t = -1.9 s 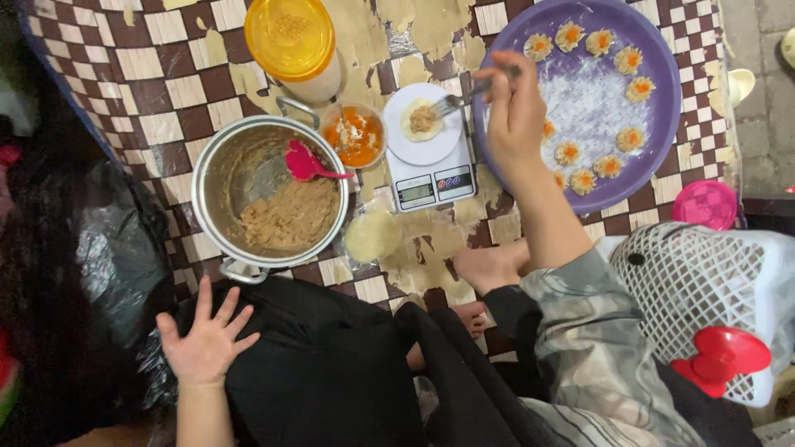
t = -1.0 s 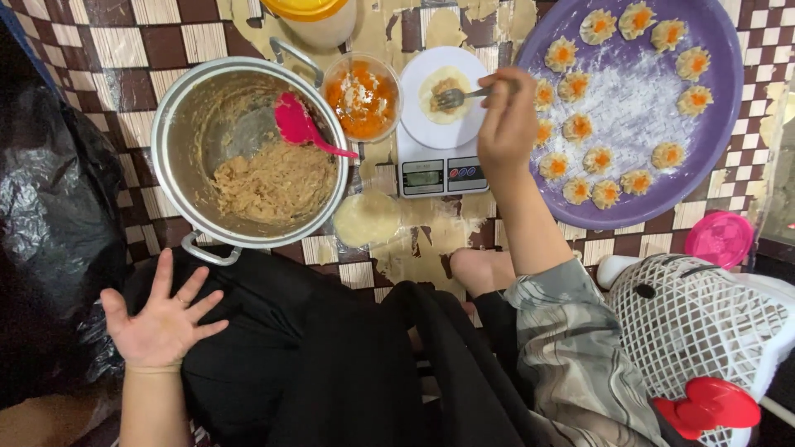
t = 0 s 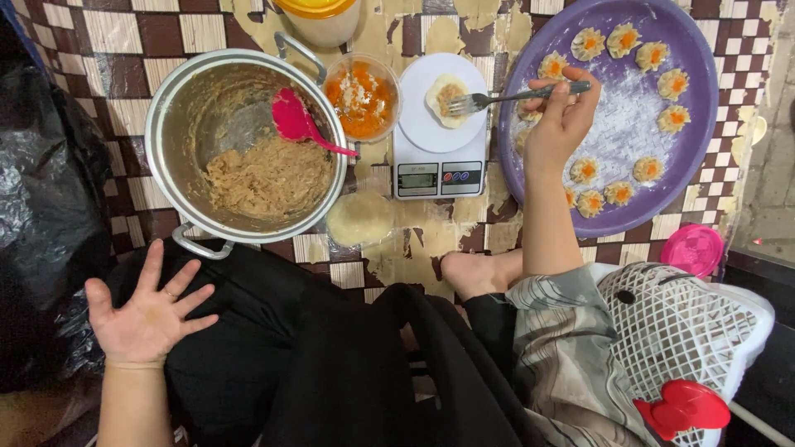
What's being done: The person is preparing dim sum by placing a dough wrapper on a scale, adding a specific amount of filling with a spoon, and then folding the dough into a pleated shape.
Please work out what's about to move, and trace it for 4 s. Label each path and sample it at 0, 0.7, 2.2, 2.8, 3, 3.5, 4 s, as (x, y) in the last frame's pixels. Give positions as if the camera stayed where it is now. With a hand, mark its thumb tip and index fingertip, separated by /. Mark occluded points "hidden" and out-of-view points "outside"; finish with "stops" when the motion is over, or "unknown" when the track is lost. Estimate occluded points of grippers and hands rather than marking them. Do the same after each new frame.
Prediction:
metal fork: (514, 97) (512, 103) (455, 131) (509, 112) (504, 111) (508, 111) (496, 112)
left hand: (94, 283)/(159, 242) (91, 284)/(157, 243) (79, 299)/(149, 256) (92, 300)/(154, 257) stops
right hand: (565, 84)/(567, 72) (563, 98)/(565, 87) (516, 125)/(530, 109) (551, 110)/(560, 97) (549, 118)/(561, 108) (555, 116)/(568, 105) (534, 121)/(539, 117)

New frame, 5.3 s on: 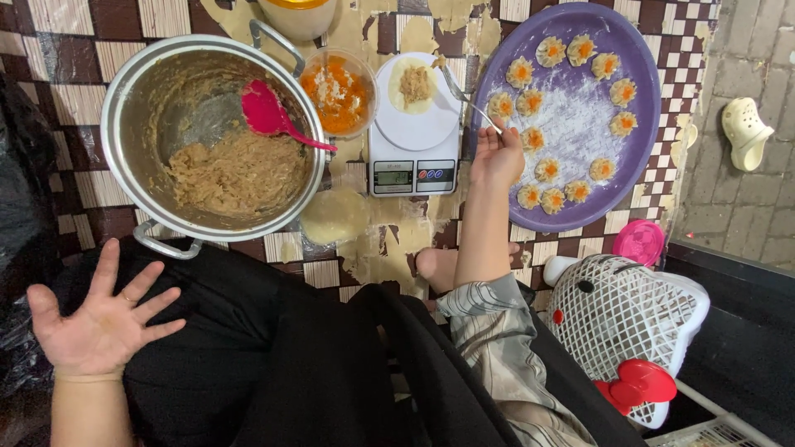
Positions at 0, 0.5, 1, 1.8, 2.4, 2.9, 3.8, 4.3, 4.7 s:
metal fork: (473, 106) (474, 106) (483, 118) (488, 103) (489, 98) (462, 83) (475, 102) (493, 95) (458, 129)
right hand: (508, 133)/(513, 127) (513, 135)/(517, 126) (525, 130)/(536, 125) (515, 116)/(521, 104) (515, 107)/(522, 96) (484, 88)/(489, 74) (512, 122)/(523, 119) (535, 123)/(546, 115) (508, 135)/(518, 122)

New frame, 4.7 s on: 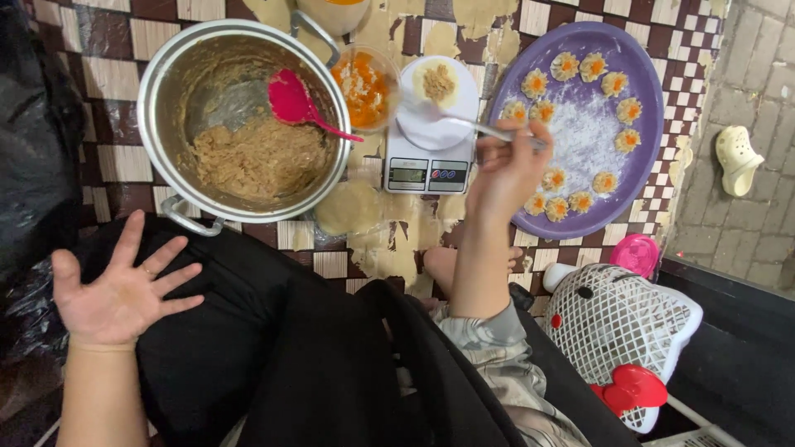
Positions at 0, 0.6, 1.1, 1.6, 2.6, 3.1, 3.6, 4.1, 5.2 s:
metal fork: (475, 124) (309, 154) (519, 108) (498, 81) (491, 110) (498, 104) (511, 105) (503, 117) (495, 108)
right hand: (524, 131)/(533, 120) (318, 158)/(318, 143) (566, 113)/(576, 101) (530, 82)/(534, 69) (529, 122)/(539, 120) (538, 125)/(547, 118) (550, 129)/(559, 121) (542, 123)/(550, 114) (527, 114)/(534, 101)

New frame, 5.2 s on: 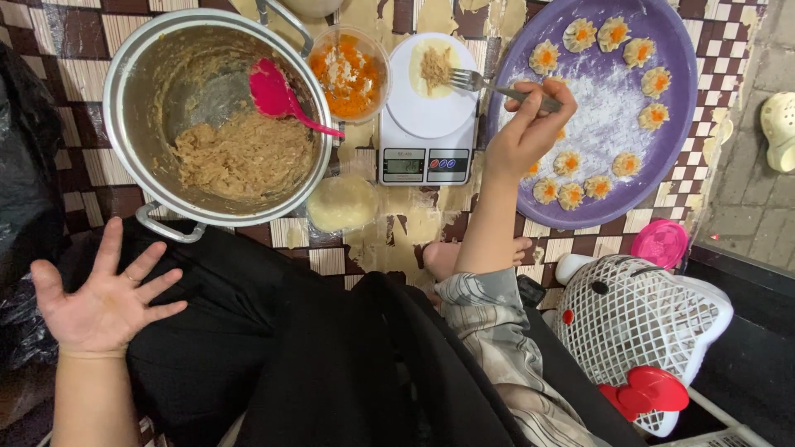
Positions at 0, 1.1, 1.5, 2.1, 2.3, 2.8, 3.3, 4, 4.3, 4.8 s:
metal fork: (502, 89) (487, 95) (494, 105) (479, 94) (476, 96) (490, 107) (494, 105) (503, 96) (495, 97) (506, 100)
right hand: (539, 96)/(547, 81) (520, 96)/(529, 81) (534, 117)/(545, 110) (508, 96)/(516, 81) (504, 97)/(513, 83) (532, 113)/(543, 104) (534, 117)/(541, 107) (545, 112)/(555, 101) (539, 110)/(548, 99) (546, 116)/(559, 111)

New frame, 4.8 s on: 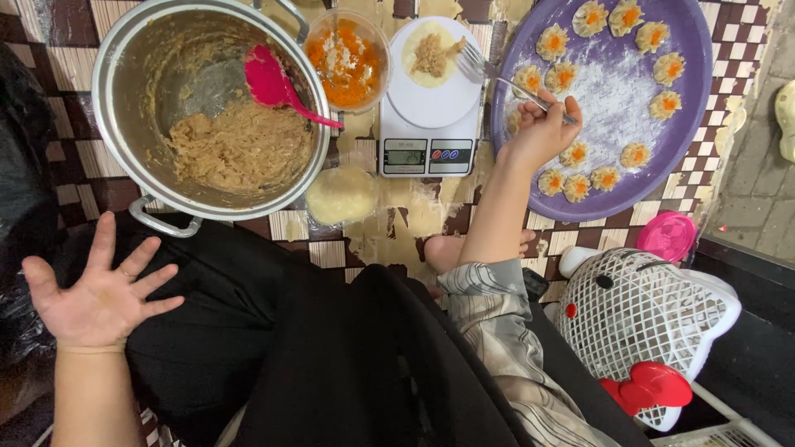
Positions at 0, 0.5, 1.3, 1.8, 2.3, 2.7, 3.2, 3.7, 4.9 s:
metal fork: (515, 86) (519, 85) (467, 78) (484, 87) (511, 82) (519, 80) (300, 146) (297, 189) (297, 189)
right hand: (558, 104)/(571, 98) (568, 96)/(578, 83) (495, 87)/(503, 72) (531, 94)/(544, 83) (560, 93)/(570, 85) (573, 94)/(583, 83) (333, 172)/(321, 168) (480, 80)/(482, 67) (449, 30)/(443, 13)

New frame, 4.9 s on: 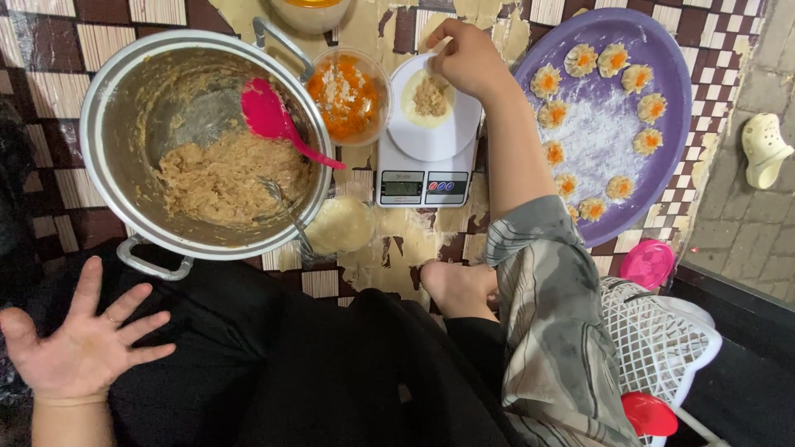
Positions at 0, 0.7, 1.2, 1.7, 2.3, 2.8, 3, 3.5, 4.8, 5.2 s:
round dough wrapper with filling: (429, 98) (441, 67) (437, 65) (460, 70) (322, 294) outside outside outside outside outside
left hand: (11, 313)/(97, 262) (5, 328)/(90, 279) (5, 350)/(91, 294) outside/(76, 290) (153, 432)/(300, 328) outside unknown
right hand: (439, 66)/(432, 49) (476, 47)/(465, 49) (464, 47)/(460, 29) (494, 70)/(493, 51) (385, 292)/(385, 246) outside unknown

